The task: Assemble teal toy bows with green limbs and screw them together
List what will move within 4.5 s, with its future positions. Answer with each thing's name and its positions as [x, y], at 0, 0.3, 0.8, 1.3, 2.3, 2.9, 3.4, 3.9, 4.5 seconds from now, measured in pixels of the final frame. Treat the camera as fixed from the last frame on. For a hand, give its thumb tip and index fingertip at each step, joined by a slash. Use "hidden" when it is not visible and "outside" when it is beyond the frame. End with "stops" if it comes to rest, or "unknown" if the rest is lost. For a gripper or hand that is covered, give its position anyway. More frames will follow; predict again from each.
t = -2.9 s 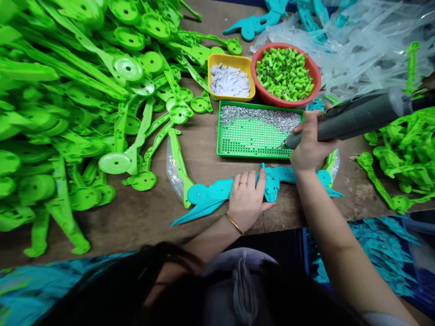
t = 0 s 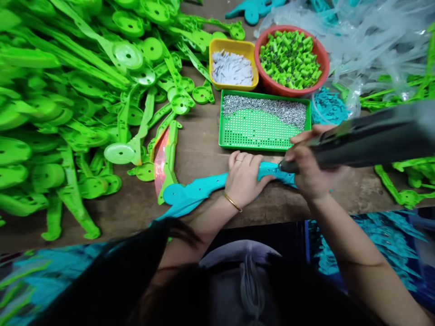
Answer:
grey electric screwdriver: [367, 143] [347, 103] [418, 111] [386, 165] [363, 98] [378, 101] [431, 175] [397, 165] [368, 106]
teal toy bow with green limbs: [246, 176] [247, 175] [246, 173] [245, 175] [248, 176] [242, 178] [236, 185] [233, 184] [232, 186]
left hand: [274, 174]/[263, 160] [274, 175]/[262, 159] [275, 175]/[267, 160] [275, 175]/[265, 161] [293, 188]/[292, 166] [286, 191]/[287, 167] [293, 195]/[288, 167] [293, 191]/[286, 166] [289, 194]/[286, 166]
right hand: [296, 146]/[314, 122] [301, 98]/[306, 100] [355, 109]/[373, 95] [312, 159]/[329, 147] [312, 100]/[308, 100] [333, 102]/[332, 102] [345, 169]/[371, 151] [332, 161]/[346, 142] [312, 114]/[320, 110]

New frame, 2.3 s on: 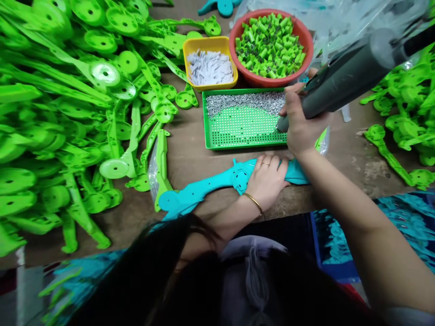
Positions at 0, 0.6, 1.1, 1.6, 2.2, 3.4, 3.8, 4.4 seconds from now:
grey electric screwdriver: [343, 80] [356, 82] [421, 159] [381, 153] [344, 89] [421, 205] [393, 148] [361, 83]
teal toy bow with green limbs: [242, 177] [236, 179] [229, 187] stops
right hand: [288, 90]/[287, 90] [306, 90]/[309, 89] [328, 161]/[353, 139] [314, 154]/[327, 132] [288, 106]/[297, 100] [338, 193]/[369, 176] unknown

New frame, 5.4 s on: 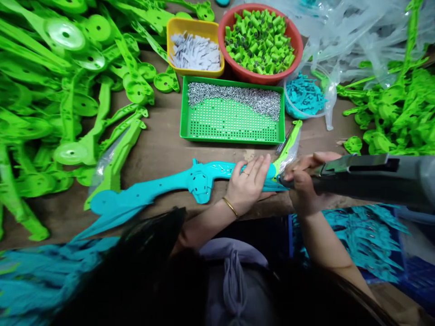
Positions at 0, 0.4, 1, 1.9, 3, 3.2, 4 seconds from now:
grey electric screwdriver: [359, 107] [375, 123] [340, 85] [370, 128] [388, 99] [402, 109] [421, 101]
teal toy bow with green limbs: [200, 181] [200, 182] [201, 183] [197, 188] [188, 195] [187, 194] [189, 192]
left hand: [278, 189]/[269, 158] [275, 190]/[271, 161] [278, 188]/[281, 167] [275, 195]/[279, 172] [272, 201]/[281, 184] [272, 202]/[281, 183] [273, 212]/[282, 187]

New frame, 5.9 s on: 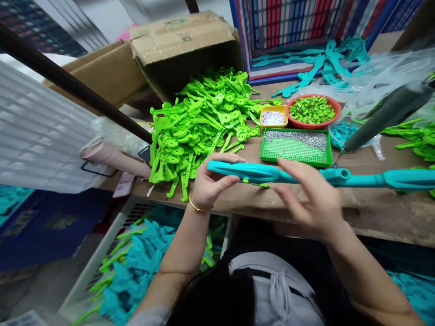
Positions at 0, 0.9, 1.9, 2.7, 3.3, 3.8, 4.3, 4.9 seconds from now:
teal toy bow with green limbs: [336, 177] [334, 178] [284, 168] [280, 166] [271, 175] [267, 178] [299, 179] [298, 179]
left hand: [240, 180]/[235, 163] [253, 196]/[246, 185] unknown
right hand: [270, 195]/[267, 169] [255, 197]/[250, 173] [369, 171]/[381, 165] [377, 207]/[355, 188] [359, 225]/[378, 199] [378, 224]/[385, 208] outside outside/[424, 179]

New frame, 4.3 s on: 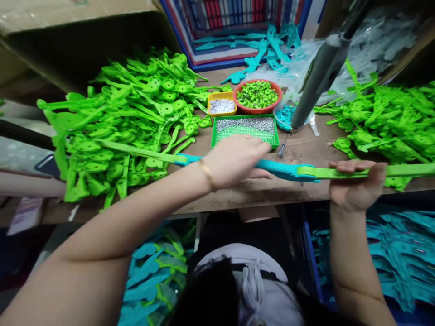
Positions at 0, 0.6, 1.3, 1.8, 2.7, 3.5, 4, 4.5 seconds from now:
teal toy bow with green limbs: [238, 165] [243, 165] [254, 161] [276, 163] [268, 163] [250, 181] [182, 191] [83, 205]
left hand: [266, 177]/[259, 156] [269, 169]/[269, 162] [165, 152]/[155, 147] [194, 179]/[188, 171] [180, 187]/[177, 170] [147, 183]/[40, 151] unknown
right hand: [373, 161]/[355, 175] [358, 167]/[332, 146] [268, 170]/[269, 154] [242, 174]/[241, 158] [190, 184]/[191, 180] [271, 178]/[268, 170] [213, 113]/[210, 106] [213, 103]/[215, 105]

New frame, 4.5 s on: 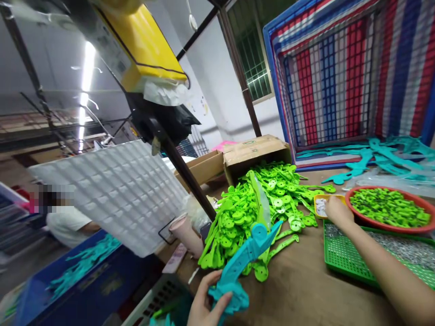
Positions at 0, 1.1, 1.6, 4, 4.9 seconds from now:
teal toy bow with green limbs: [230, 288] [271, 301] [268, 305] hidden hidden
left hand: [229, 289]/[220, 276] [276, 302]/[267, 285] [274, 305]/[259, 279] [213, 313]/[211, 301] unknown
right hand: [326, 202]/[326, 203] [291, 266]/[293, 269] [286, 267]/[289, 270] unknown

